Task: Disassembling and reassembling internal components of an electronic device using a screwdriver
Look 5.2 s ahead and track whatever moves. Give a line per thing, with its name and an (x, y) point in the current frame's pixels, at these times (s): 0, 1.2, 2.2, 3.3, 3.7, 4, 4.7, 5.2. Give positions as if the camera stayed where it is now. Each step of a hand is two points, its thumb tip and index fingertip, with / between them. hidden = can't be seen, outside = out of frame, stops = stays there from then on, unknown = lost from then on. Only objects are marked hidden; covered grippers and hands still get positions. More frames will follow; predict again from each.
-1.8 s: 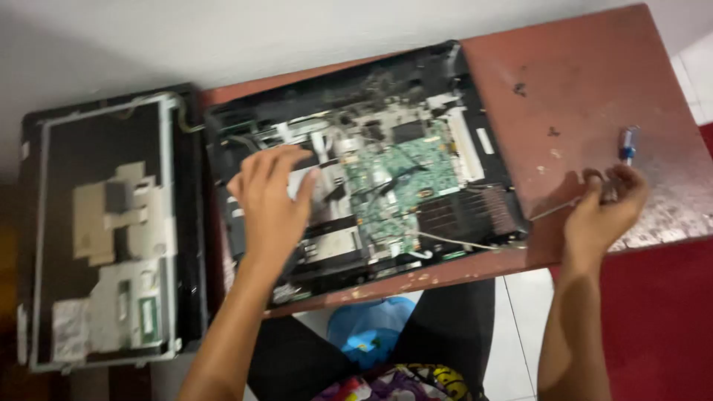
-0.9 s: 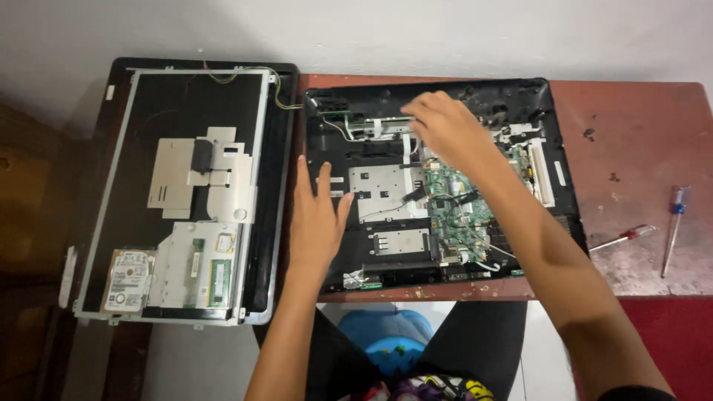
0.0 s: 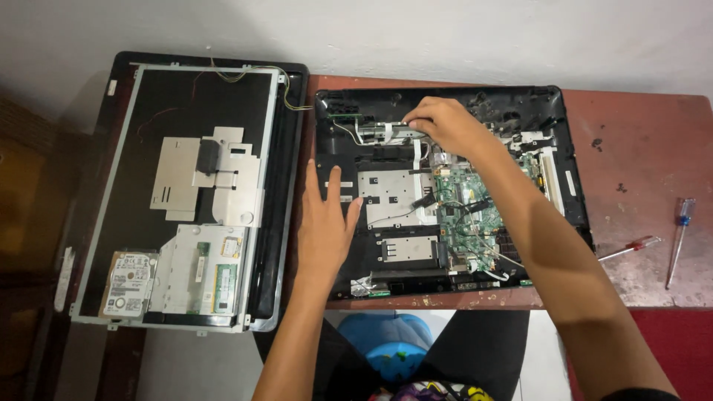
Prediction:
narrow green circuit board with ports: (410, 125) (410, 120) (415, 118) (417, 99) (424, 121) (427, 132) (431, 133) (445, 135)
short white ribbon cable: (388, 131) (388, 131) (388, 131) (388, 131) (388, 131) (388, 131) (440, 140) (429, 141)
left hand: (358, 199)/(335, 169) (358, 199)/(336, 168) (358, 198)/(335, 167) (359, 197)/(339, 168) (359, 200)/(337, 168) (370, 198)/(356, 170) (427, 144)/(423, 148) (412, 147)/(410, 148)
right hand: (409, 125)/(406, 125) (424, 119)/(409, 116) (431, 114)/(418, 114) (428, 118)/(421, 85) (426, 139)/(425, 114) (433, 140)/(428, 124) (434, 142)/(435, 135) (455, 140)/(446, 135)

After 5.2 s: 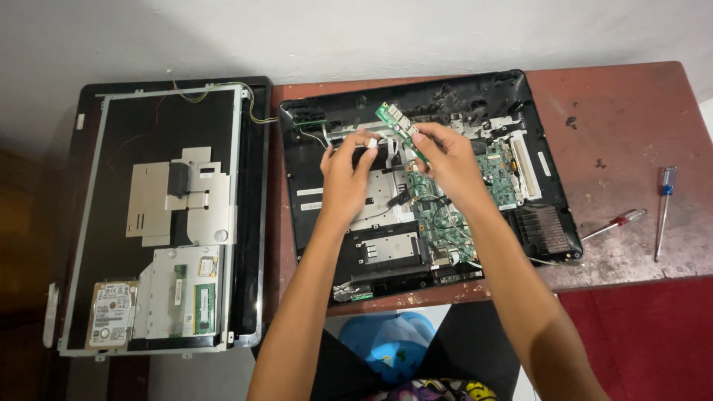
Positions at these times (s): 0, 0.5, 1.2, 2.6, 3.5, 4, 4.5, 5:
narrow green circuit board with ports: (408, 133) (425, 150) (432, 170) (423, 198) (206, 212) (213, 183) (182, 194) (175, 202)
short white ribbon cable: (372, 144) (356, 139) (354, 129) hidden hidden hidden hidden hidden
left hand: (376, 149)/(374, 150) (365, 149)/(356, 143) (357, 151)/(348, 140) (363, 158)/(354, 132) (369, 155)/(355, 122) (381, 162)/(378, 145) (369, 164)/(371, 130) (378, 163)/(369, 130)
right hand: (418, 137)/(409, 133) (438, 153)/(428, 146) (445, 177)/(436, 166) (428, 214)/(420, 182) (217, 211)/(203, 199) (228, 146)/(198, 163) (184, 179)/(179, 188) (178, 183)/(167, 194)

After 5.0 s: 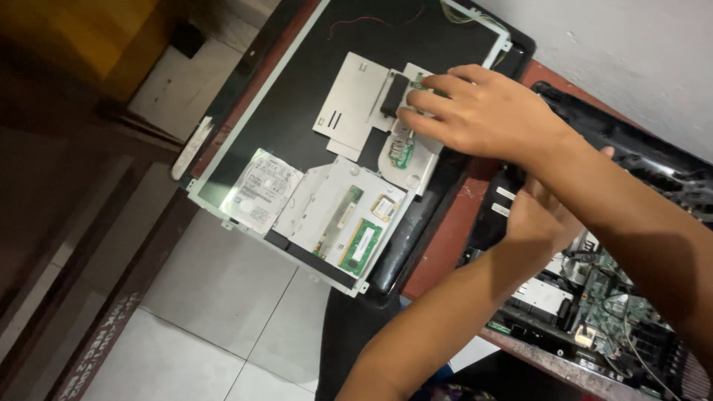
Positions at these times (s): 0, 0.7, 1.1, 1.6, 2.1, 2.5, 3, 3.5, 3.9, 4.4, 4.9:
narrow green circuit board with ports: (409, 125) (413, 120) (415, 127) (367, 169) (324, 213) (322, 213) (326, 205) (326, 205) (327, 207) (338, 200) (338, 200)
left hand: (587, 201)/(603, 163) (589, 191)/(609, 149) (581, 200)/(598, 152) (599, 183)/(611, 151) (588, 184)/(605, 151) (587, 187)/(604, 150) (590, 175)/(606, 148) (586, 184)/(606, 148) (593, 202)/(607, 148) (583, 177)/(612, 150) (569, 196)/(597, 147)
right hand: (426, 107)/(410, 112) (428, 144)/(427, 130) (435, 121)/(415, 130) (393, 156)/(375, 156) (334, 189)/(332, 209) (341, 192)/(327, 204) (353, 208)/(358, 218) (346, 224)/(355, 231) (334, 217)/(321, 224) (382, 231)/(340, 220) (647, 369)/(635, 350)

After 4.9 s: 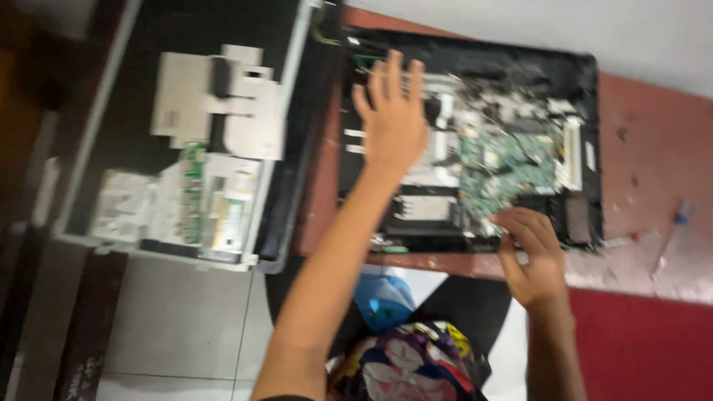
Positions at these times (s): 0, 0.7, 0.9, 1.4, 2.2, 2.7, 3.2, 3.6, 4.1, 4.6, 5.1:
left hand: (419, 113)/(415, 62) (413, 115)/(425, 68) (412, 110)/(431, 66) (399, 107)/(420, 52) (409, 105)/(422, 64) (413, 106)/(423, 71) (419, 108)/(422, 63) (420, 109)/(424, 63) (414, 114)/(423, 62) (410, 115)/(425, 65) (415, 112)/(427, 70)
right hand: (504, 232)/(490, 219) (497, 256)/(492, 237) (501, 254)/(494, 234) (486, 259)/(484, 236) (484, 253)/(486, 235) (483, 253)/(488, 235) (533, 260)/(545, 243) (604, 160)/(608, 154) (587, 179)/(583, 171) (586, 246)/(602, 240) (533, 218)/(530, 212)

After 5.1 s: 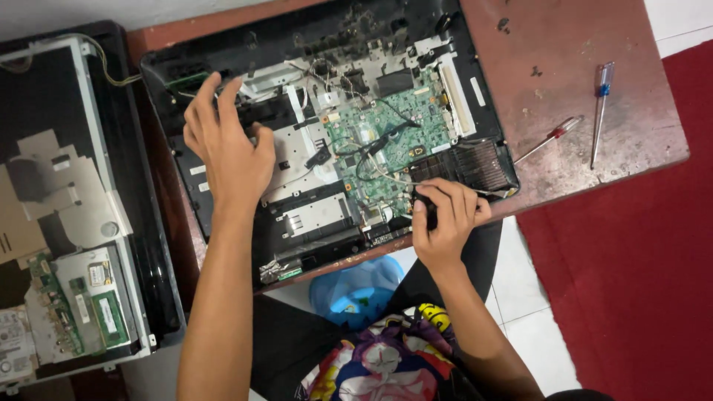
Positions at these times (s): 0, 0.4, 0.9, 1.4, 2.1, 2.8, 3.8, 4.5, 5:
left hand: (257, 132)/(239, 86) (254, 130)/(241, 91) (256, 130)/(245, 91) (264, 135)/(245, 93) (263, 137)/(238, 87) (256, 141)/(237, 86) (233, 220)/(202, 193) (215, 233)/(195, 205) (210, 238)/(211, 235)
right hand: (418, 200)/(417, 191) (423, 206)/(419, 194) (421, 211)/(419, 197) (398, 228)/(412, 199) (405, 218)/(409, 202) (404, 219)/(408, 203) (395, 215)/(399, 202) (37, 336)/outside (1, 305)/(23, 306)

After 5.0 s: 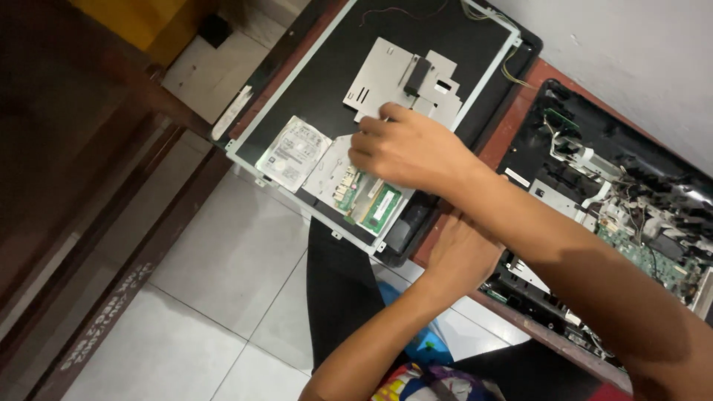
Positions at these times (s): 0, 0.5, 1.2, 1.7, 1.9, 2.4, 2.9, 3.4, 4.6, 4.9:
narrow green circuit board with ports: (356, 173) (351, 170) (544, 348) (592, 359) (602, 362) outside outside outside outside outside
black computer casing with motherboard: (618, 234) (618, 234) (598, 247) (616, 241) (660, 243) outside (710, 302) outside outside outside
left hand: (512, 237)/(506, 233) (473, 242)/(474, 228) (535, 177)/(506, 139) (540, 158)/(537, 136) (568, 171)/(558, 142) (570, 223)/(557, 190) (549, 247)/(532, 218) (551, 256)/(533, 226) (556, 265)/(545, 236) (555, 267)/(540, 236)
right hand: (364, 148)/(373, 161) (354, 150)/(367, 161) (569, 384)/(565, 353) (598, 377)/(618, 363) (614, 381)/(629, 364) outside outside outside outside outside

